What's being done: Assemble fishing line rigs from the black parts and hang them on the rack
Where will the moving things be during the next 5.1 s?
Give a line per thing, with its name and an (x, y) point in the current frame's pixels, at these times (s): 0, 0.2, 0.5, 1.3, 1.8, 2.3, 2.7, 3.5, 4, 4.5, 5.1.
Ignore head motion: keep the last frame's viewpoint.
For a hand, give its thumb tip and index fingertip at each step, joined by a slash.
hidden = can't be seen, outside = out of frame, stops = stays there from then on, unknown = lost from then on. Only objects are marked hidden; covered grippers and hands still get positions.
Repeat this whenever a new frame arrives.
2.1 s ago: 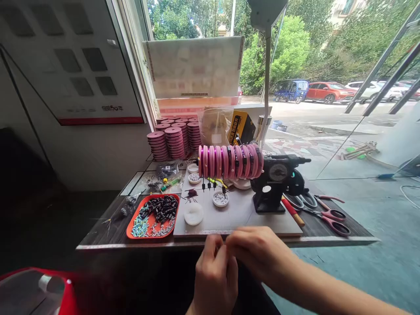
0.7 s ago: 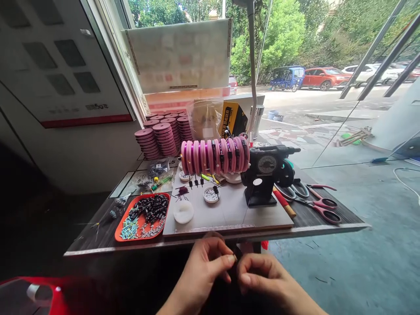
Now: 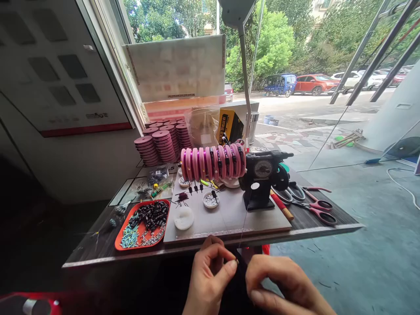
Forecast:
left hand: (237, 260)/(236, 267) (236, 258)/(235, 266) (236, 256)/(235, 267) (237, 260)/(235, 264) (246, 263)/(242, 267) (240, 262)/(238, 266) (241, 264)/(238, 264) (241, 262)/(240, 269) (241, 262)/(240, 266) (241, 262)/(240, 265) (245, 263)/(241, 267)
right hand: (251, 297)/(255, 306) (246, 269)/(239, 268) (234, 251)/(230, 260) (237, 252)/(244, 262) (270, 295)/(255, 296) (261, 267)/(259, 276) (260, 288)/(253, 295) (247, 253)/(240, 261) (259, 254)/(249, 250) (252, 251)/(250, 265) (248, 253)/(248, 271)

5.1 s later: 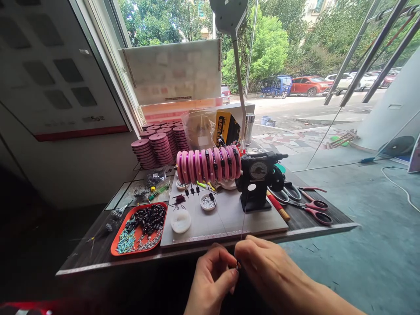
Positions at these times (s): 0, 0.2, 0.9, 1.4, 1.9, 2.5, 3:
fishing line rig with small black part: (237, 264) (236, 265) (236, 263) (232, 265) (235, 261) (236, 262) (235, 255)
left hand: (241, 266)/(237, 271) (240, 263)/(237, 272) (230, 284)/(235, 272) (229, 285)/(232, 273) (241, 267)/(233, 266) (241, 264)/(236, 268) (239, 250)/(233, 262)
right hand: (244, 256)/(244, 275) (243, 261)/(242, 272) (238, 255)/(242, 266) (232, 261)/(235, 272) (241, 265)/(241, 271) (255, 227)/(259, 242) (250, 229)/(256, 243)

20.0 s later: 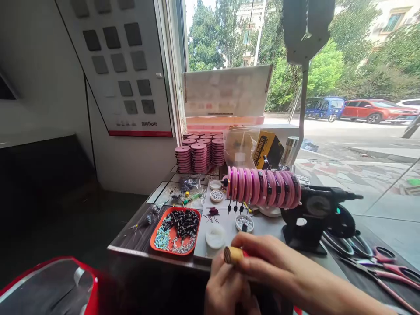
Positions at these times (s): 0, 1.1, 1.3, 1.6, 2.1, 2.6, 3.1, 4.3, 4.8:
pink-handled scissors: (386, 262) (386, 262) (386, 262) (357, 282) outside outside outside hidden hidden
red and tan tapered tool: (236, 256) (354, 259) (354, 272) stops
fishing line rig with small black part: hidden hidden hidden hidden (234, 302) (227, 296) (227, 297) (230, 293) (235, 299)
right hand: (238, 255)/(242, 274) (380, 259)/(359, 251) (402, 252)/(379, 250) unknown

